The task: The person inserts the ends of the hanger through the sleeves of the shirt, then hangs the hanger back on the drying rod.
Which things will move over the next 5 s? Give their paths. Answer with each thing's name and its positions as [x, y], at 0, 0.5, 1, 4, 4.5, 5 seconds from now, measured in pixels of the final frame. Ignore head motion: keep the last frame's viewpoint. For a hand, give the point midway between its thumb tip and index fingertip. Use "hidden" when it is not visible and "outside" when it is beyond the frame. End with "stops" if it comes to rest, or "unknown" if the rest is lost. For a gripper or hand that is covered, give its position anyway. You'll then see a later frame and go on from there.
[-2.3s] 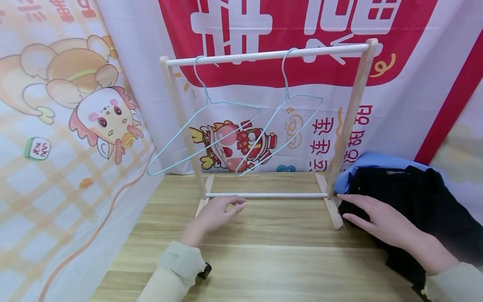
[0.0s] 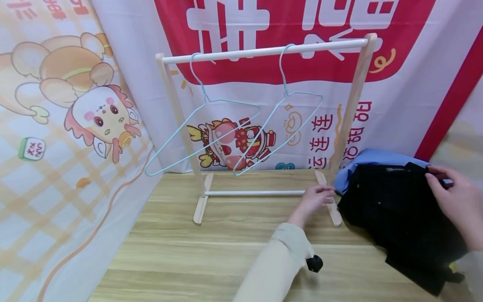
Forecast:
black shirt: [403, 221] [403, 221] [404, 220] [409, 225] [413, 229] [408, 225]
left hand: [331, 191] [344, 191] [348, 197] [348, 203] [358, 208] [354, 199]
right hand: [426, 172] [436, 172] [432, 176] [416, 194] [425, 207] [418, 201]

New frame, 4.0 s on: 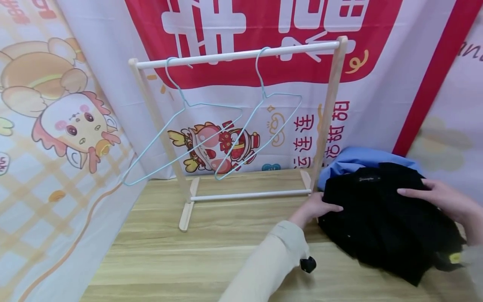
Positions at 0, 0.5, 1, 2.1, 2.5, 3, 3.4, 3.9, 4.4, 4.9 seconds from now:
black shirt: [387, 220] [391, 223] [386, 220] [345, 226] [312, 231] [286, 244] [276, 249] [282, 250] stops
left hand: [331, 201] [341, 206] [335, 196] [298, 201] [268, 207] [242, 220] [229, 229] [228, 224] [227, 219] [232, 214]
right hand: [394, 189] [402, 201] [395, 195] [348, 188] [321, 194] [299, 215] [288, 222] [294, 222] [294, 211] [289, 215]

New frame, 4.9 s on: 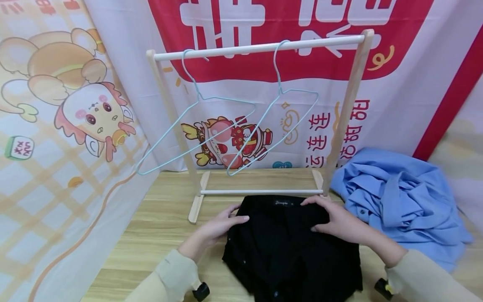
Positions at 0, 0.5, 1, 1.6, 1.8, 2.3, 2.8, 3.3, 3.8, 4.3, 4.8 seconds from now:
black shirt: [291, 249] [289, 250] [290, 246] [298, 242] [299, 241] [295, 243] [291, 246] [289, 244] [288, 240] [292, 241] [293, 241]
left hand: [241, 210] [239, 210] [242, 205] [247, 204] [248, 203] [245, 200] [243, 200] [238, 199] [229, 199] [224, 209] [219, 214]
right hand: [301, 215] [310, 214] [325, 204] [359, 187] [357, 186] [338, 199] [315, 211] [310, 209] [335, 202] [351, 206] [349, 208]

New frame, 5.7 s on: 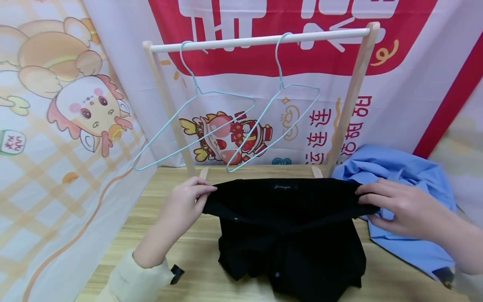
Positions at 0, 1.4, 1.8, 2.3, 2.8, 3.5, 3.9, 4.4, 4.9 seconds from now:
left hand: [208, 190] [220, 194] [224, 189] [224, 193] [225, 193] stops
right hand: [358, 212] [366, 207] [359, 211] [355, 214] [343, 197] [306, 129] [292, 100] [278, 86] [266, 86]

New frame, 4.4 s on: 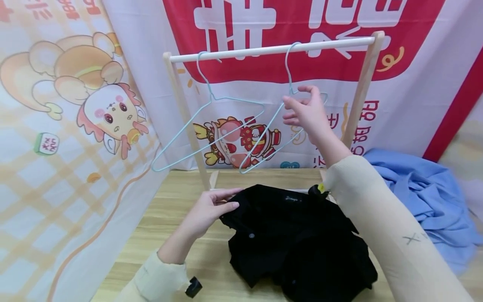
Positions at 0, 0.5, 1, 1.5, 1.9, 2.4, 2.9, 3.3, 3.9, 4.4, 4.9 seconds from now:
light blue wire hanger: [288, 122] [285, 121] [287, 117] [288, 125] [296, 130] [306, 138] [313, 146] [322, 155] [339, 172] [344, 200] [328, 212]
left hand: [237, 196] [236, 197] [237, 197] [237, 196] [238, 193] [237, 191] [236, 189] [235, 188] [232, 189] [229, 185] [226, 181]
right hand: [287, 92] [276, 92] [278, 89] [280, 93] [283, 96] [297, 110] [310, 121] [322, 129] [343, 144] [342, 172] [331, 186]

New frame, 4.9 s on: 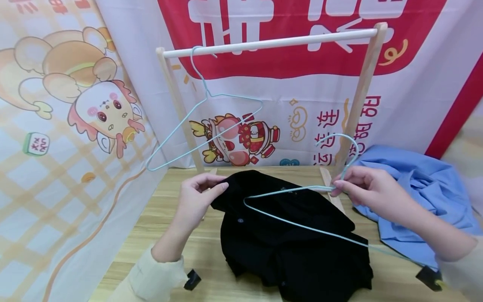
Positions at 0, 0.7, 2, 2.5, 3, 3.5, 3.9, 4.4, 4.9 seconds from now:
black shirt: [292, 236] [291, 237] [286, 239] [279, 242] [277, 243] [279, 240] [279, 239] [279, 237] [279, 235]
light blue wire hanger: [328, 212] [309, 213] [301, 213] [293, 214] [291, 212] [290, 206] [283, 203] [277, 197] [272, 192]
left hand: [223, 181] [233, 190] [248, 196] [232, 190] [236, 192] [229, 187] [226, 184] [222, 182] [217, 180]
right hand: [330, 185] [306, 197] [299, 193] [295, 196] [291, 196] [301, 189] [319, 192] [322, 213] [335, 209]

